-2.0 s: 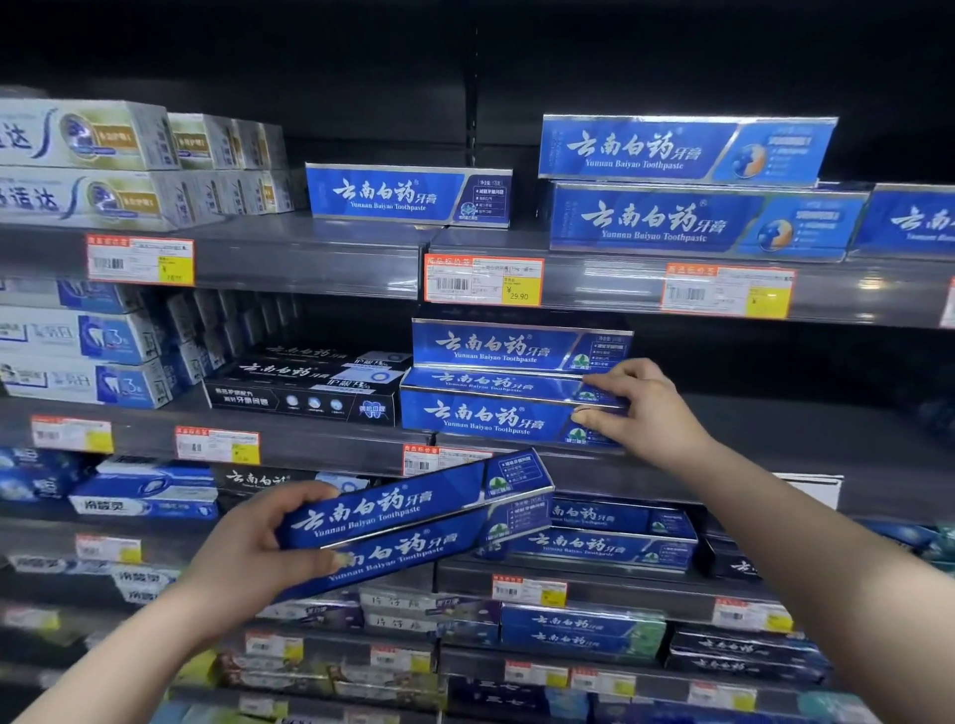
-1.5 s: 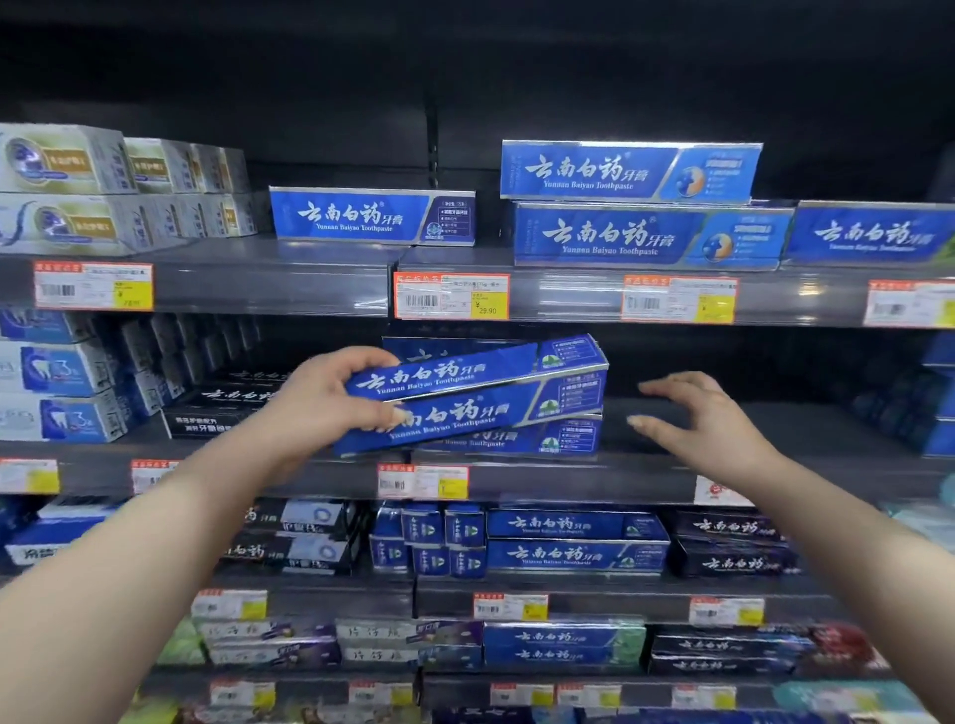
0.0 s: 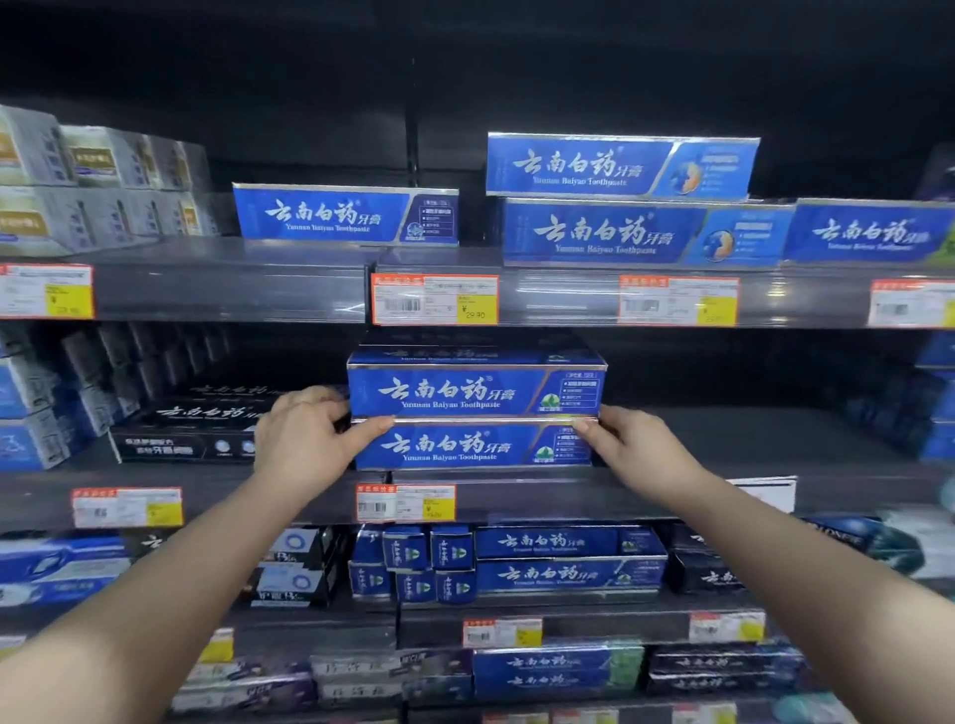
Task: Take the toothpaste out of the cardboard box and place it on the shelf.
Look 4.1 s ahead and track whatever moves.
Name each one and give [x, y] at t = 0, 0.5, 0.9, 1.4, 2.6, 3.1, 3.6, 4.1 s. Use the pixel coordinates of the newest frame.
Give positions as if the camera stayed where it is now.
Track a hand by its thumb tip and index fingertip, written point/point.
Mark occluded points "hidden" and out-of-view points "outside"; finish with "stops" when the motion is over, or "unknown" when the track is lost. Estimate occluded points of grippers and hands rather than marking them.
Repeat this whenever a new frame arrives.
blue toothpaste box: [475, 445] [475, 445] [473, 445] [474, 442] [473, 439] [474, 431] stops
left hand: [395, 417]/[358, 406] [384, 424]/[368, 410] [383, 426]/[363, 407] [389, 420]/[371, 399] [392, 418]/[365, 403] [397, 413]/[361, 401] [473, 532]/[457, 492] outside
right hand: [574, 419]/[566, 419] [574, 418]/[565, 406] [569, 423]/[571, 406] [568, 420]/[577, 410] [564, 421]/[580, 422] [559, 415]/[576, 409] [654, 517]/[663, 468] outside

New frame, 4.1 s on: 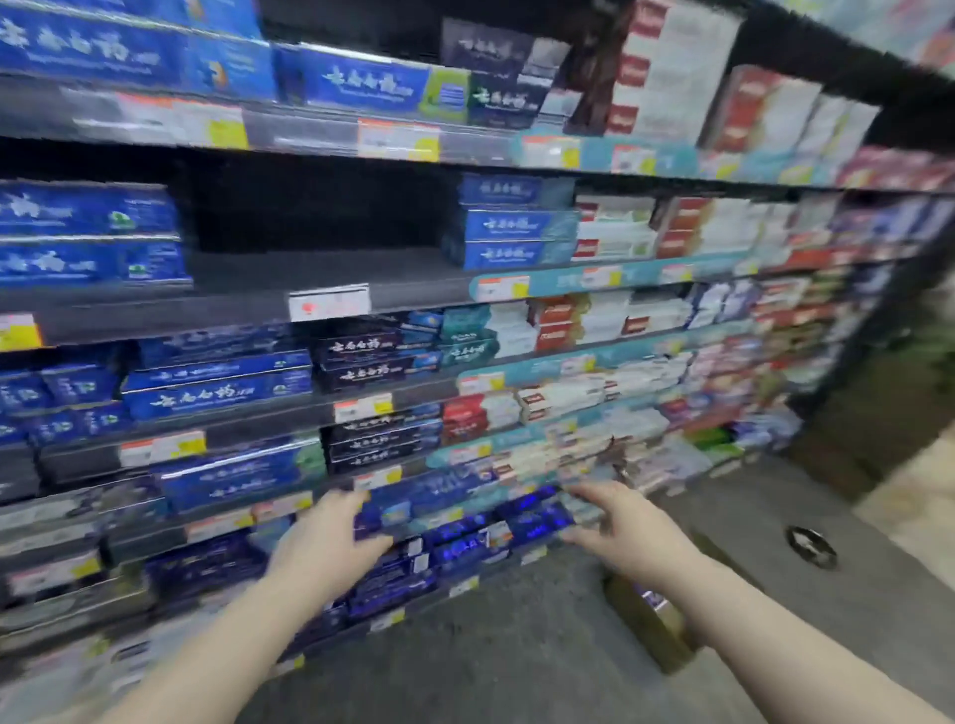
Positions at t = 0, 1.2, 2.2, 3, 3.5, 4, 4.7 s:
blue toothpaste box: [13, 365] [13, 365] [13, 365] [13, 365] [675, 593] [692, 594] [729, 577]
blue toothpaste box: [674, 564] [674, 564] [674, 564] [674, 564] [674, 564] [669, 569] [690, 553]
left hand: [398, 526]/[373, 481] [864, 530]/[832, 514] [797, 509]/[763, 505] [699, 575]/[675, 564] [677, 592]/[653, 579] [661, 586]/[639, 575] [681, 580]/[661, 566]
right hand: [557, 528]/[560, 482] outside [848, 488]/[823, 482] [712, 566]/[691, 556] [698, 587]/[678, 573] [717, 588]/[701, 577] [753, 569]/[737, 554]

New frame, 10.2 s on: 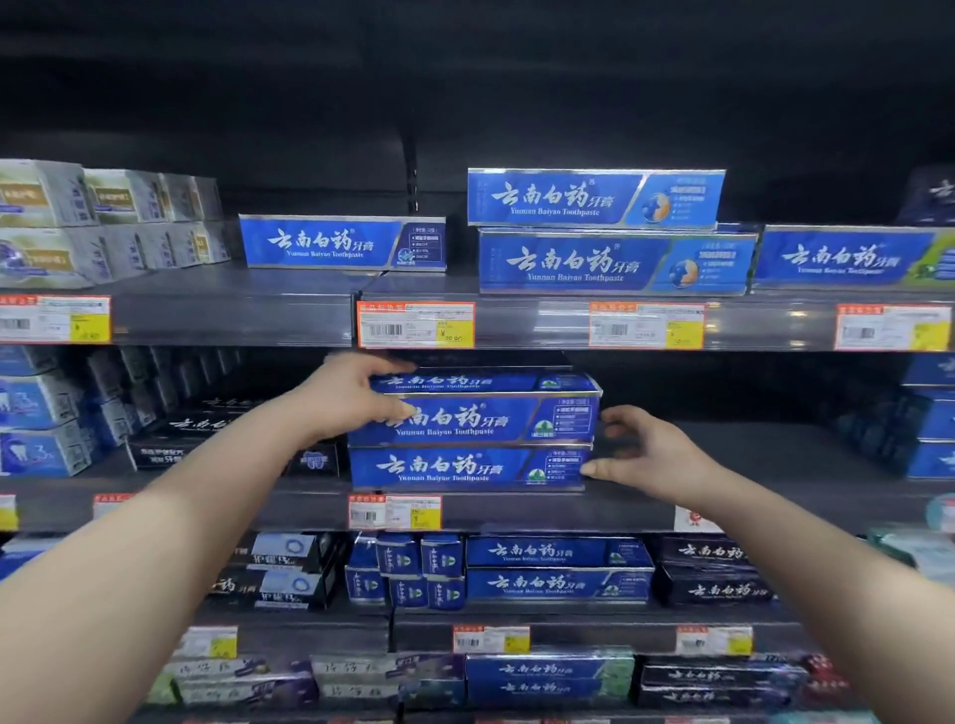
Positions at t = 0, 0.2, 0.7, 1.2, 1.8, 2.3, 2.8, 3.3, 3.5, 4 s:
left hand: [410, 415]/[412, 370] [407, 405]/[402, 365] [380, 430]/[349, 455] [377, 437]/[351, 440] [407, 444]/[376, 407] [401, 448]/[381, 430] [383, 442]/[376, 433] [381, 438]/[377, 429] [386, 435]/[371, 426] [419, 521]/[404, 480]
right hand: [580, 469]/[594, 415] [568, 464]/[580, 414] [560, 438]/[559, 432] [556, 440]/[566, 455] [557, 473]/[549, 426] [559, 464]/[550, 427] [560, 443]/[549, 426] [559, 443]/[551, 434] [555, 446]/[550, 430] [605, 489]/[615, 426]

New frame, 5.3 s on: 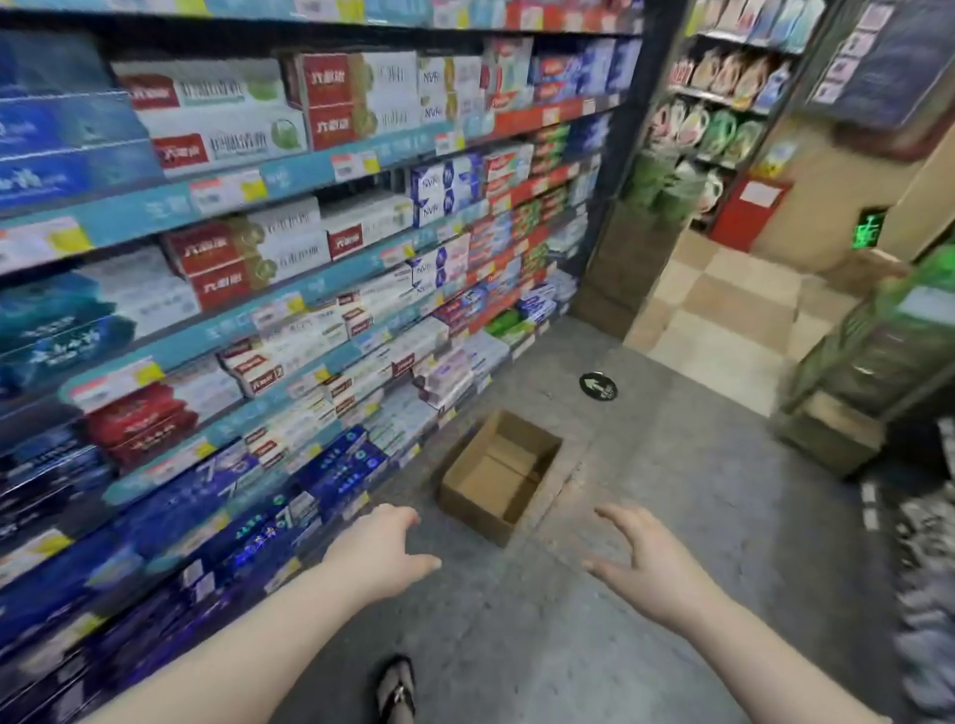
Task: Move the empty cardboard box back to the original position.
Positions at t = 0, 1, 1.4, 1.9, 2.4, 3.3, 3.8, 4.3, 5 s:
open cardboard box: [500, 475] [500, 475] [500, 475] [500, 475] [504, 473] [517, 450] [518, 412] [548, 433] outside
left hand: [446, 552]/[423, 511] [518, 363]/[491, 356] [537, 360]/[510, 361] [507, 428]/[478, 436] [494, 491]/[460, 491] [498, 462]/[473, 475] [523, 425]/[497, 457] [630, 462]/[641, 540] unknown
right hand: [579, 552]/[589, 496] [611, 337]/[606, 326] [584, 324]/[571, 319] [545, 385]/[536, 380] [536, 434]/[528, 423] [537, 406]/[536, 394] [532, 344]/[521, 334] [542, 335]/[508, 324] outside

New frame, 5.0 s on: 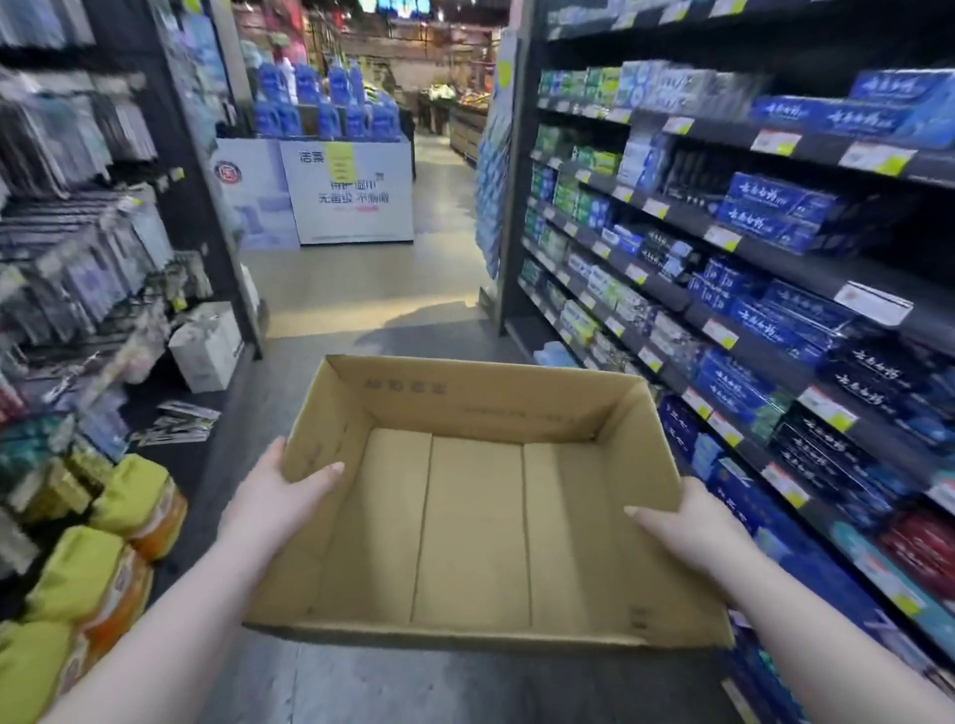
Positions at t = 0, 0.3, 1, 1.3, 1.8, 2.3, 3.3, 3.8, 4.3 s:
open cardboard box: [482, 505] [435, 403] [354, 289] [338, 258] [332, 224] [318, 204] [377, 186] [394, 185] [420, 200]
left hand: [347, 455]/[284, 431] [332, 364]/[302, 372] [283, 266]/[264, 272] [283, 227]/[266, 235] [285, 202]/[276, 205] [281, 184]/[271, 186] [354, 167]/[349, 170] [376, 167]/[373, 169] [410, 182]/[410, 182]
right hand: [621, 502]/[662, 486] [533, 378]/[568, 367] [407, 263]/[429, 261] [387, 235]/[409, 240] [369, 201]/[385, 205] [351, 187]/[367, 190] [400, 177]/[414, 181] [410, 180]/[422, 185] [430, 198]/[440, 203]

